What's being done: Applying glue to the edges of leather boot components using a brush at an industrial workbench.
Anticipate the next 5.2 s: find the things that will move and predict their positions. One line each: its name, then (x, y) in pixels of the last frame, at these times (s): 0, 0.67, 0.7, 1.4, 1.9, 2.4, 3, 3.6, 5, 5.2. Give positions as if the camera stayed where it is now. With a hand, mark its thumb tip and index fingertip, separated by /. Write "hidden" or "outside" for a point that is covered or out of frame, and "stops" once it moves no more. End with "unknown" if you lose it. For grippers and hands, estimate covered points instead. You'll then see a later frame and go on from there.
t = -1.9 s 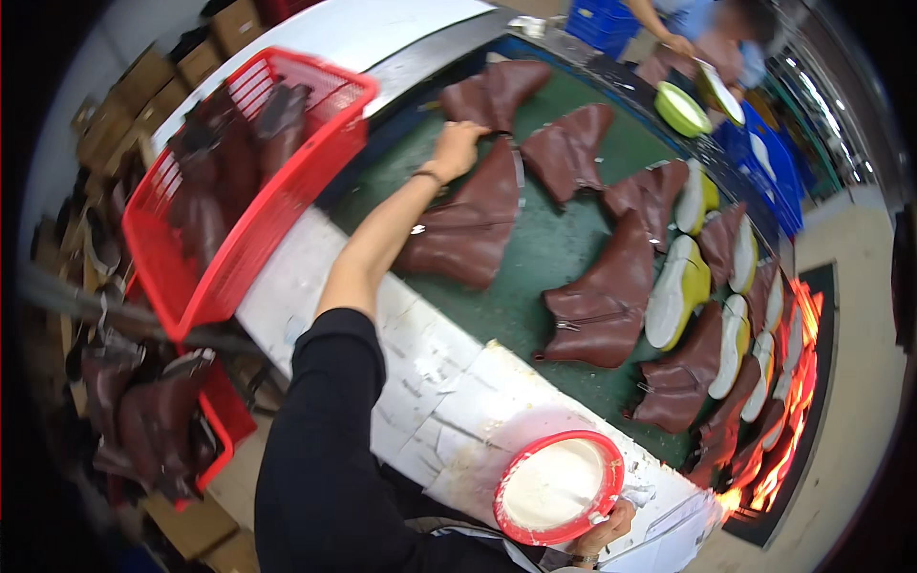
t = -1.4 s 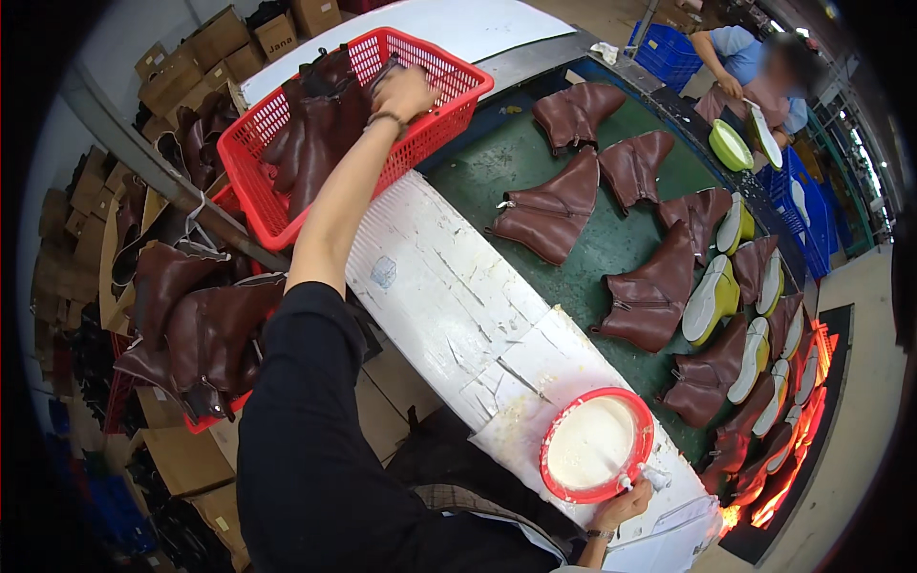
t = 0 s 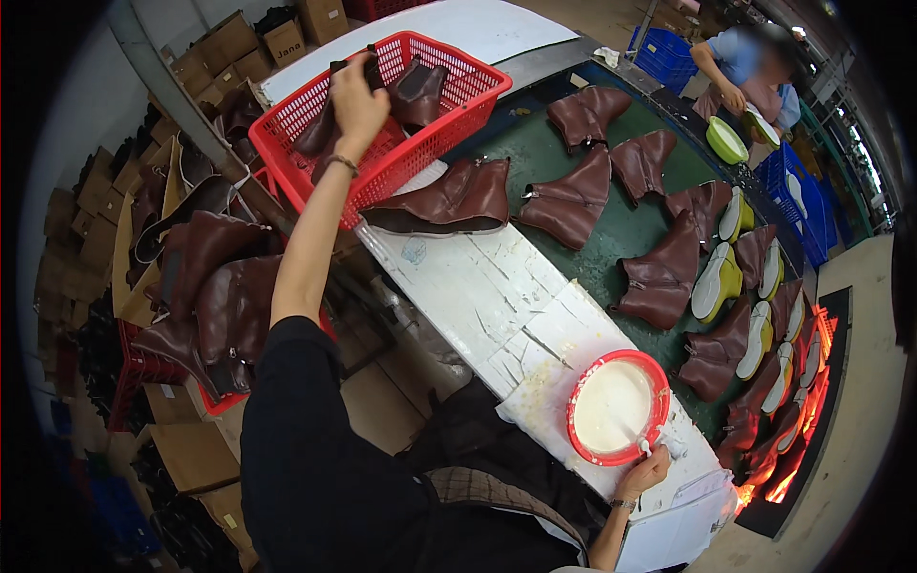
white glue brush: (640, 443) (637, 439) (639, 437) (630, 434) (652, 431) (635, 435) (647, 402) (643, 437) (615, 444) (600, 449)
brown leather boot upper: (358, 83) (545, 212) (545, 249) (514, 316) (532, 400) (559, 389) (536, 401) (496, 303) (628, 351) (629, 347)
left hand: (376, 83)/(367, 52) (452, 210)/(471, 200) (467, 247)/(487, 244) (539, 320)/(528, 248) (554, 398)/(571, 379) (585, 393)/(612, 348) (542, 406)/(579, 368) (444, 357)/(489, 277) (588, 378)/(619, 341) (593, 371)/(626, 344)
right hand: (661, 448)/(646, 456) (659, 447)/(644, 454) (658, 446)/(644, 454) (641, 435)/(649, 443) (657, 448)/(666, 439) (638, 447)/(649, 440) (654, 420)/(662, 409) (648, 452)/(653, 449) (621, 463)/(635, 456) (610, 469)/(621, 460)

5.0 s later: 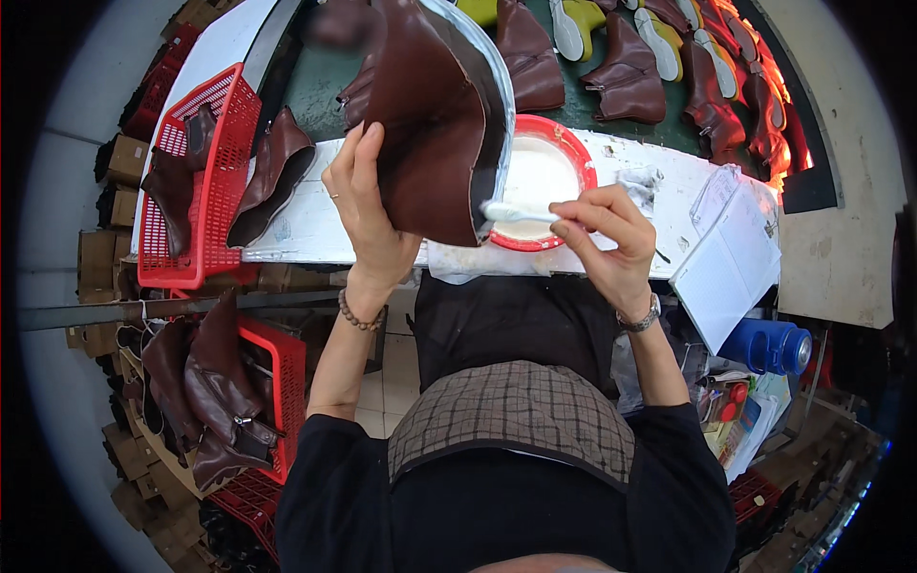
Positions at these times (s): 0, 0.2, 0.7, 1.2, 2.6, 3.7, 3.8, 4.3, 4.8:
white glue brush: (527, 215) (515, 231) (568, 175) (550, 186) (553, 188) (637, 168) (636, 167) (640, 169) (639, 184)
brown leather boot upper: (434, 126) (437, 123) (385, 207) (406, 216) (415, 223) (318, 71) (313, 72) (327, 81) (328, 75)
left hand: (430, 182)/(374, 127) (435, 173)/(390, 122) (330, 274)/(349, 241) (335, 277)/(366, 236) (346, 283)/(378, 235) (305, 104)/(302, 76) (299, 105)/(299, 78) (323, 129)/(314, 91) (342, 62)/(316, 43)
right hand: (557, 227)/(560, 208) (549, 242)/(550, 225) (593, 178)/(597, 170) (579, 195)/(578, 179) (579, 191)/(577, 175) (639, 187)/(629, 184) stops

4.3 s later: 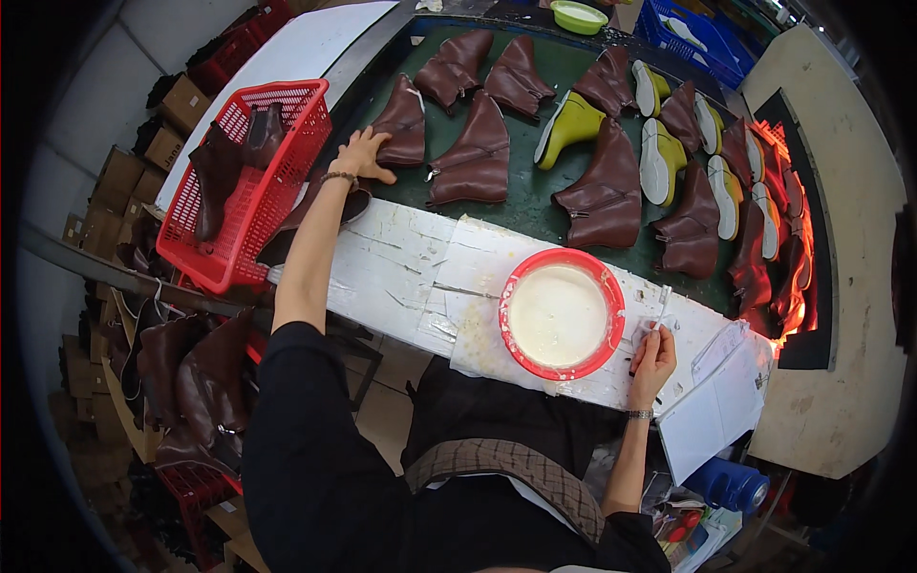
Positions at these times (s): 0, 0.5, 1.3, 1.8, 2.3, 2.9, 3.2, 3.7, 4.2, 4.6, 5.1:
white glue brush: (662, 312) (658, 326) (657, 318) (656, 322) (656, 329) (658, 318) (658, 303) (673, 316) (605, 322) (597, 335) (569, 325)
brown leather boot upper: (298, 218) (298, 218) (298, 218) (298, 218) (298, 218) (298, 218) (317, 212) (289, 259) (408, 274) (405, 272) (442, 395)
left hand: (381, 177)/(383, 134) (420, 118)/(402, 88) (422, 127)/(419, 111) (394, 296)/(392, 266) (459, 94)/(478, 71) (416, 89)/(411, 86) (336, 199)/(309, 153) (268, 250)/(271, 229) (450, 265)/(461, 262) (428, 261)/(403, 194) (449, 350)/(464, 330)
right hand: (654, 330)/(648, 323) (654, 334)/(649, 325) (651, 333)/(646, 327) (653, 335)/(648, 327) (650, 345)/(647, 338) (652, 337)/(649, 327) (650, 328)/(650, 317) (667, 338)/(664, 327) (619, 335)/(623, 328) (611, 340)/(616, 334) (602, 330)/(605, 317)

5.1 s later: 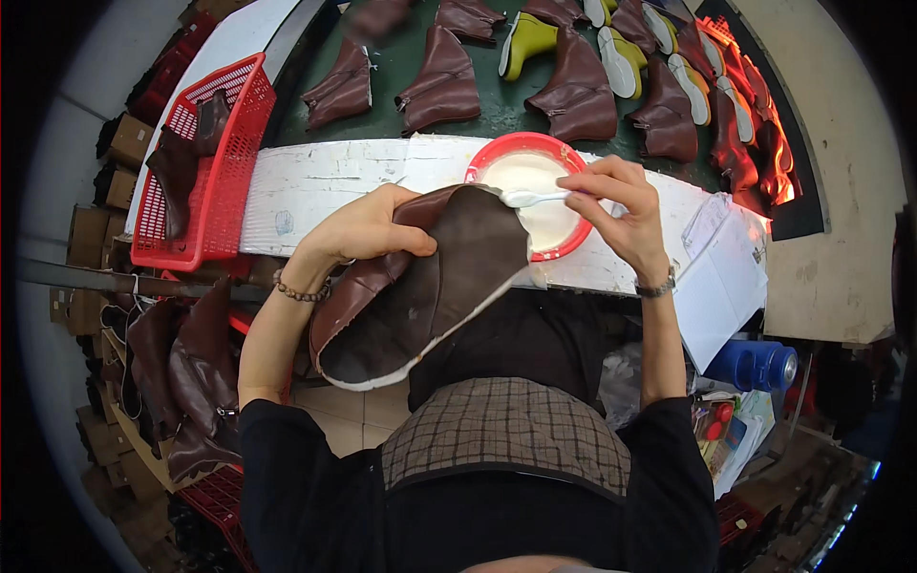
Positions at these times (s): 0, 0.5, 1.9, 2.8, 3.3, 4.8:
white glue brush: (542, 196) (522, 215) (549, 176) (514, 249) (573, 211) (501, 173)
brown leather boot upper: (423, 284) (426, 211) (454, 196) (456, 130) (379, 177) (503, 267)
left hand: (424, 244)/(437, 226) (406, 181)/(413, 153) (417, 272)/(415, 228) (441, 192)/(426, 156) (327, 241)/(323, 226) (419, 296)/(450, 267)
right hand: (577, 195)/(576, 181) (546, 224)/(547, 212) (570, 188)/(573, 179) (547, 258)/(548, 243) (591, 211)/(597, 206) (537, 175)/(533, 161)

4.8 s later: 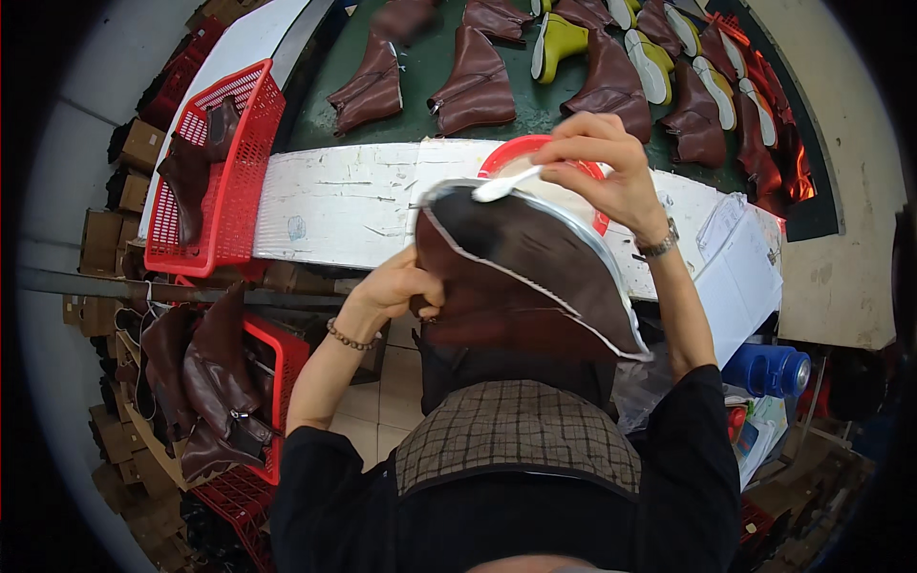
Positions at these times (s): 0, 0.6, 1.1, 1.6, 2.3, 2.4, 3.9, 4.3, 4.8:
white glue brush: (512, 180) (594, 185) (638, 191) (649, 229) (652, 215) (652, 215) (639, 189) stops
brown leather boot upper: (516, 275) (407, 194) (294, 152) (331, 27) (361, 25) stops
bunch of brown leather boot uppers: (195, 163) (195, 163) (195, 163) (195, 163) (195, 163) (195, 163) (172, 148) (147, 162) (214, 169)
left hand: (432, 305)/(462, 274) (381, 249)/(379, 238) (301, 201)/(301, 200) (330, 39)/(333, 39) (246, 65)/(246, 57) (231, 79)/(229, 71) (145, 172)/(146, 149) (115, 158)/(130, 134) (215, 103)/(214, 99)
right hand: (548, 182)/(543, 167) (609, 205)/(604, 194) (640, 210)/(633, 211) (649, 231)/(640, 235) (649, 222)/(643, 230) (649, 222)/(643, 229) (637, 207)/(631, 209) stops

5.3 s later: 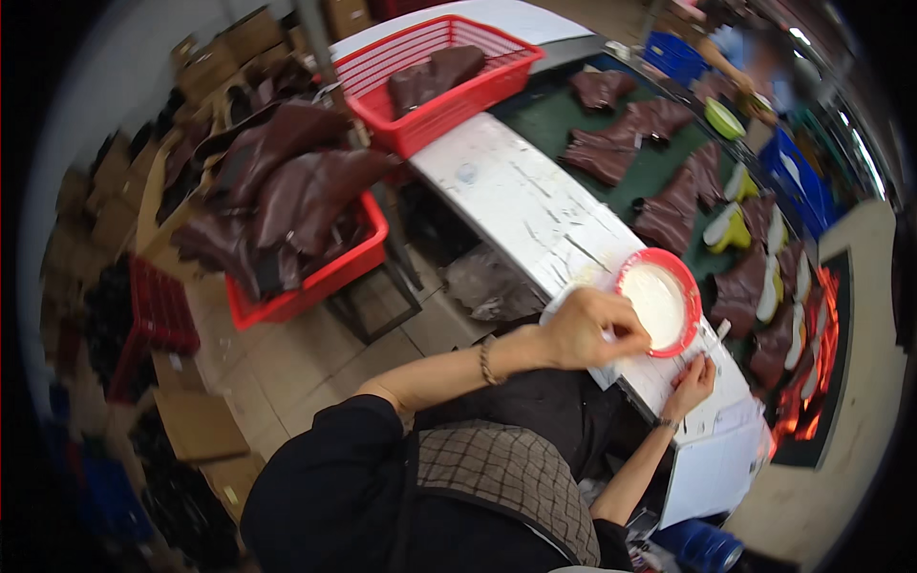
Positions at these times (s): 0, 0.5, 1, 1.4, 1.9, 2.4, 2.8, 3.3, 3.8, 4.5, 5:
white glue brush: (714, 344) (716, 349) (712, 348) (712, 354) (671, 347) (678, 353) (676, 301) (641, 301) (671, 334) (663, 308) (704, 265)
brown leather boot upper: (279, 143) (279, 143) (268, 109) (481, 147) (549, 236) (569, 256) (577, 297) (612, 240) (560, 225) (613, 217) (641, 253)
left hand: (641, 344)/(637, 341) (414, 164)/(415, 142) (234, 150)/(232, 111) (427, 127)/(436, 97) (580, 255)/(583, 187) (590, 235)/(589, 237) (605, 290)/(601, 292) (622, 209)/(624, 199) (522, 280)/(556, 198) (567, 258)/(594, 204) (590, 283)/(622, 234)
right hand: (702, 356)/(699, 353) (704, 361)/(702, 358) (699, 362)/(698, 359) (705, 369)/(694, 364) (681, 359)/(686, 356) (692, 373)/(694, 370) (689, 319)/(696, 309) (658, 322)/(664, 313) (681, 351)/(685, 351) (672, 329)/(679, 322) (712, 287)/(721, 278)

